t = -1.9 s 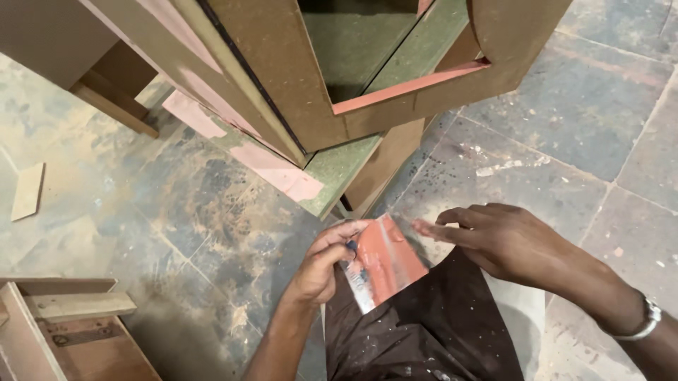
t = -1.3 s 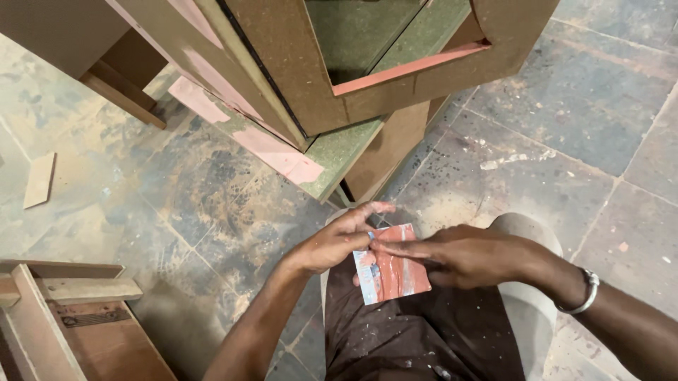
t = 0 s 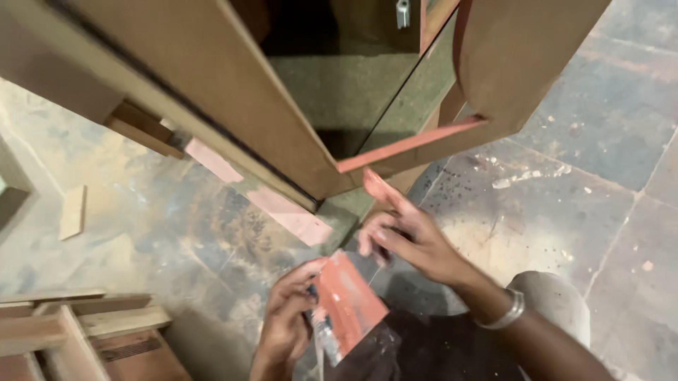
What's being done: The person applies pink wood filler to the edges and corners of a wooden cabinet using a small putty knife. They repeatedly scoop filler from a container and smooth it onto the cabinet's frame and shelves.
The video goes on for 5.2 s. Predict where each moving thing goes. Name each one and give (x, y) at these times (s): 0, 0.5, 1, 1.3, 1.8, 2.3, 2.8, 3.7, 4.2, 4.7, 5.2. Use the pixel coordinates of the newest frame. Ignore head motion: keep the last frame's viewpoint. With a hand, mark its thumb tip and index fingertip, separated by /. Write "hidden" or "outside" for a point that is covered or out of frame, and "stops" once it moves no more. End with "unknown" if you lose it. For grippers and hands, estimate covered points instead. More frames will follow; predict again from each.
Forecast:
flat metal putty scraper coated with pink filler: (345, 307) (290, 329) (291, 363) (300, 367) (304, 377) (287, 367) (285, 335) (289, 284) (326, 253) (378, 187) (378, 170)
left hand: (310, 302)/(329, 265) (260, 325)/(278, 294) (255, 358)/(276, 324) (268, 362)/(289, 325) (269, 373)/(289, 335) (249, 367)/(273, 328) (249, 332)/(274, 296) (259, 288)/(269, 252) (311, 278)/(302, 236) (343, 186)/(350, 165) (343, 174)/(348, 154)
right hand: (378, 234)/(371, 180) (312, 234)/(337, 198) (318, 221)/(344, 194) (311, 226)/(334, 192) (324, 227)/(351, 200) (292, 201)/(324, 162) (307, 194)/(324, 169) (287, 152)/(320, 108) (304, 136)/(328, 94) (411, 119)/(361, 106) (451, 164)/(393, 158)

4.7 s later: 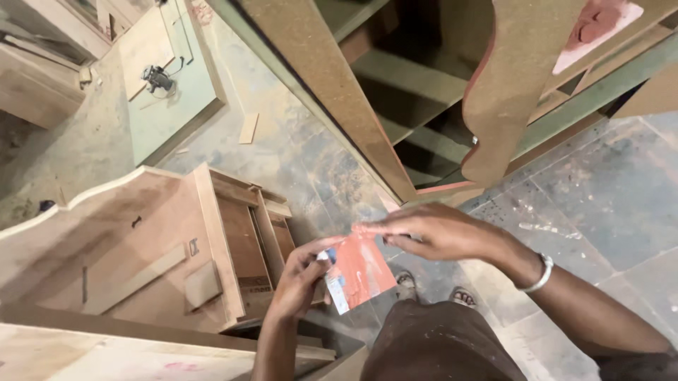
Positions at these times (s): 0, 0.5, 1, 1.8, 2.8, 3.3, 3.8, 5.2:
flat metal putty scraper coated with pink filler: (356, 272) (368, 251) (325, 254) (300, 263) (277, 271) (280, 281) (278, 278) (278, 286)
left hand: (328, 263)/(344, 244) (339, 244)/(351, 227) (295, 251)/(307, 233) (276, 265)/(288, 240) (257, 276)/(264, 242) (261, 288)/(269, 257) (258, 284)/(264, 257) (266, 293)/(276, 268)
right hand: (389, 244)/(354, 223) (414, 282)/(372, 259) (330, 178)/(367, 137) (309, 136)/(351, 93) (241, 101)/(295, 26) (212, 70)/(267, 5) (208, 84)/outside (181, 40)/outside

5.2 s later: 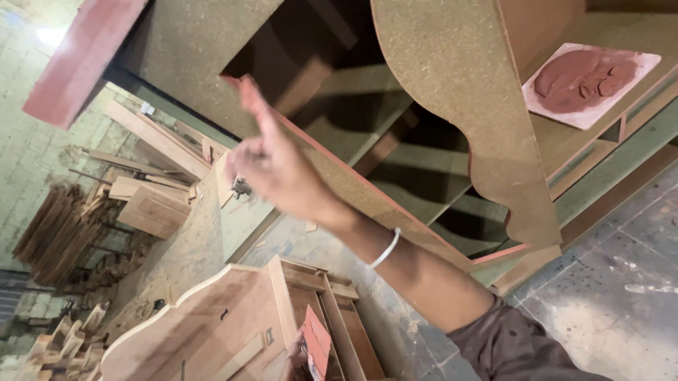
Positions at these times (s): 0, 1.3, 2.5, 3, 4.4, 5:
flat metal putty scraper coated with pink filler: (316, 344) (378, 311) (302, 281) (304, 279) (318, 303) (328, 311)
left hand: (304, 351)/(314, 325) (353, 305)/(368, 282) (280, 280)/(292, 254) (280, 279)/(294, 255) (296, 305)/(308, 282) (308, 315)/(317, 289)
right hand: (229, 157)/(248, 78) (423, 315)/(386, 286) unknown

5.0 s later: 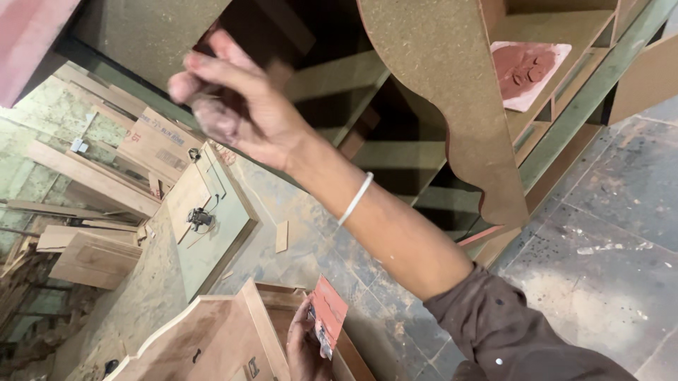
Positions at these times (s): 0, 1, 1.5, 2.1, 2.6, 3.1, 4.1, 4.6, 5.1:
flat metal putty scraper coated with pink filler: (327, 315) (348, 321) (361, 306) (309, 302) (424, 294) (504, 271) (523, 222) stops
left hand: (308, 321)/(313, 296) (317, 315)/(324, 290) (330, 306)/(339, 280) (288, 294)/(300, 280) (404, 278)/(419, 270) (485, 258)/(494, 251) (503, 211)/(510, 202) stops
right hand: (197, 63)/(191, 43) (382, 301)/(322, 302) (404, 309)/(368, 283) (346, 366)/(329, 331) (455, 275)/(462, 262) (473, 232)/(492, 220) (487, 189)/(500, 169) (485, 194)/(512, 172) (495, 206)/(502, 185)

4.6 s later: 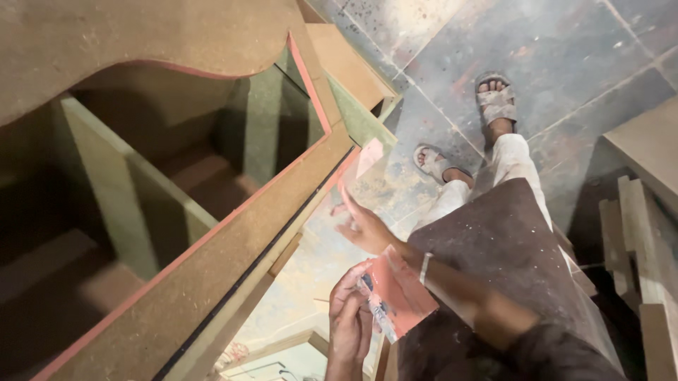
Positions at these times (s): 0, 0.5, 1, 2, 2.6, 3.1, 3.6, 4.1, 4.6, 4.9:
flat metal putty scraper coated with pink filler: (396, 293) (392, 287) (398, 296) outside outside outside outside outside outside outside
left hand: (363, 290)/(370, 262) (362, 288)/(366, 260) (367, 296)/(372, 267) outside/(287, 368) outside/(372, 372) outside/(300, 379) outside outside outside outside
right hand: (339, 224)/(348, 177) (363, 208)/(353, 178) (351, 199)/(361, 157) (315, 369)/(300, 302) outside (372, 316)/(409, 269) (362, 312)/(407, 285) (327, 374)/(386, 318) outside outside

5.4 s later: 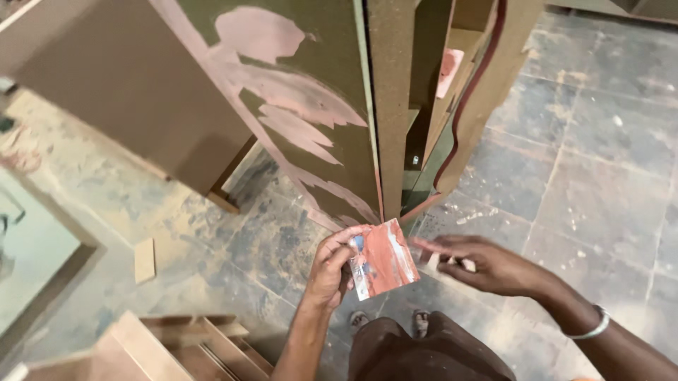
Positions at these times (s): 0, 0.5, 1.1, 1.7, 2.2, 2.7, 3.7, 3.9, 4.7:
flat metal putty scraper coated with pink filler: (383, 259) (400, 234) (374, 218) (366, 222) (360, 232) (369, 248) (338, 252) (338, 250) (361, 257)
left hand: (356, 247)/(371, 229) (369, 232)/(381, 215) (342, 219)/(353, 197) (335, 227)/(343, 205) (331, 239)/(337, 217) (336, 246)/(345, 224) (315, 259)/(316, 238) (315, 258)/(315, 236) (333, 264)/(336, 243)
right hand: (436, 274)/(408, 235) (479, 271)/(424, 257) outside outside outside (398, 216)/(361, 187) (371, 59)/outside (372, 7)/outside (352, 102)/(340, 18)

